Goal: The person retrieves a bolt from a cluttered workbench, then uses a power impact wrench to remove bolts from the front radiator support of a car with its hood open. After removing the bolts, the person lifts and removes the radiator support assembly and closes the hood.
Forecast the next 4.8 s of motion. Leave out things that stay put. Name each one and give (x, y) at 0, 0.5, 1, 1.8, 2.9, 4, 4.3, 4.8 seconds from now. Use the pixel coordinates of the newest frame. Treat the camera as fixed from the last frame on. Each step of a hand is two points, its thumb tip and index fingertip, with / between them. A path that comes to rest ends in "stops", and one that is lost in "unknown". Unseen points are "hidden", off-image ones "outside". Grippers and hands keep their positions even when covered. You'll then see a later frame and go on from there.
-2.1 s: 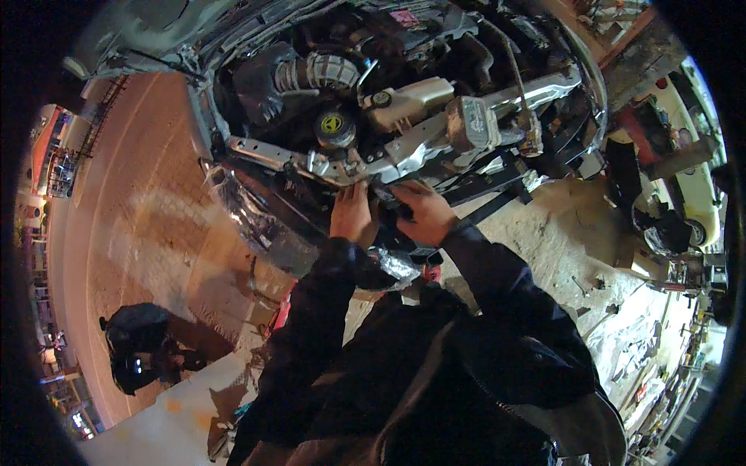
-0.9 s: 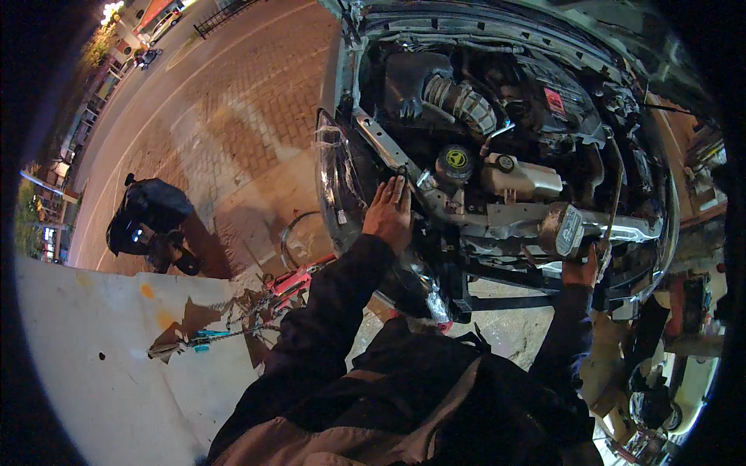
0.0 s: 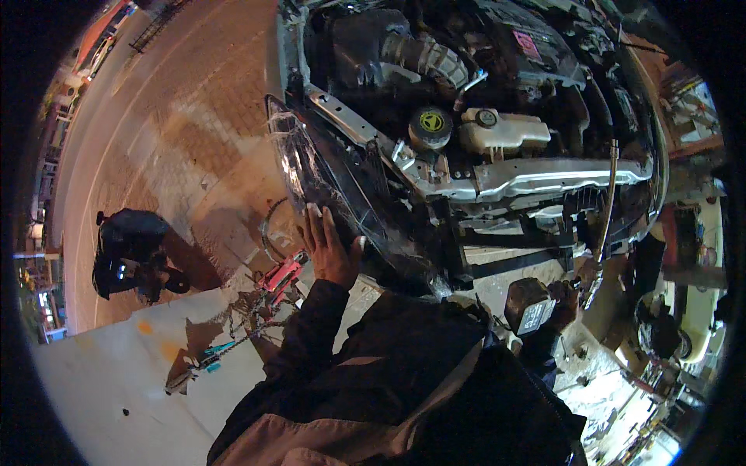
cordless impact wrench with long extension: (574, 291) (559, 344) (563, 327) (562, 315) (566, 310) (564, 316) (550, 337) (520, 379)
left hand: (364, 239)/(329, 207) (422, 308)/(439, 295) (443, 305)/(451, 300) (444, 270)/(458, 261) (437, 275)/(456, 267) (435, 281)/(456, 269) (437, 286)/(454, 277) (464, 286)/(478, 271)
right hand: (575, 291)/(566, 287) (558, 351)/(551, 345) (560, 336)/(553, 331) (557, 275)/(548, 269) (558, 283)/(548, 277) (557, 305)/(549, 296) (546, 344)/(541, 334) (508, 384)/(506, 375)

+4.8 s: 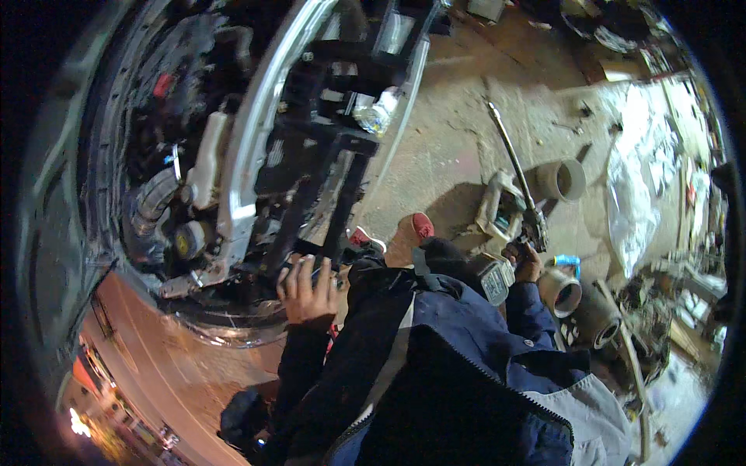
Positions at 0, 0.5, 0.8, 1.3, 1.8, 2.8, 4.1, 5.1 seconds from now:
cordless impact wrench with long extension: (528, 233) (516, 294) (495, 307) (491, 278) (488, 269) (473, 264) hidden hidden
gray-green car hood: (52, 221) (52, 221) (52, 221) (52, 221) (52, 221) (52, 221) (38, 223) (195, 169)
left hand: (328, 278)/(322, 258) (232, 203)/(205, 186) (219, 205)/(199, 189) (170, 222)/(152, 208) (161, 218)/(147, 209) (250, 204)/(221, 194) unknown
right hand: (526, 244)/(517, 238) (514, 292)/(508, 288) (497, 305)/(492, 303) (491, 277)/(488, 275) (482, 269)/(480, 266) (468, 260)/(464, 261) outside (368, 63)/(349, 70)

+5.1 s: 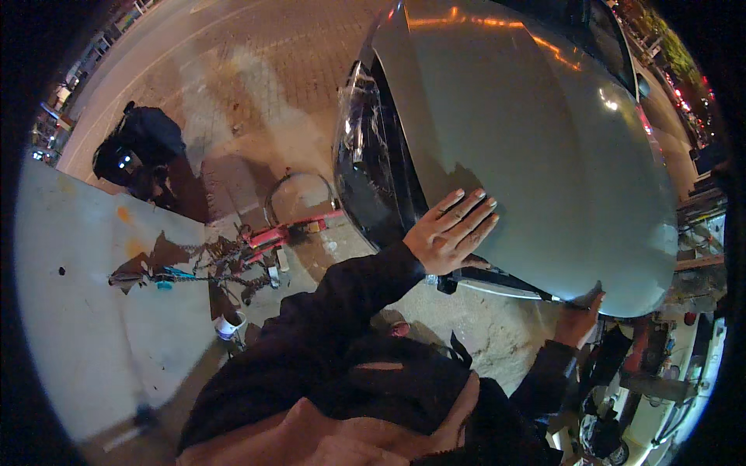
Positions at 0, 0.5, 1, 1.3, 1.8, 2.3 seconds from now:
gray-green car hood: (530, 157) (516, 158) (516, 149) (520, 152) (561, 175) (631, 160)
left hand: (480, 264)/(492, 217) (454, 258)/(460, 224) (451, 257)/(459, 226) (461, 237)/(480, 215) (507, 189)/(546, 174) (623, 133)/(641, 105)
right hand: (603, 294)/(593, 280) (562, 289)/(552, 286) (559, 288)/(549, 282) (587, 295)/(575, 288) (650, 305)/(646, 291) (705, 286)/(702, 277)

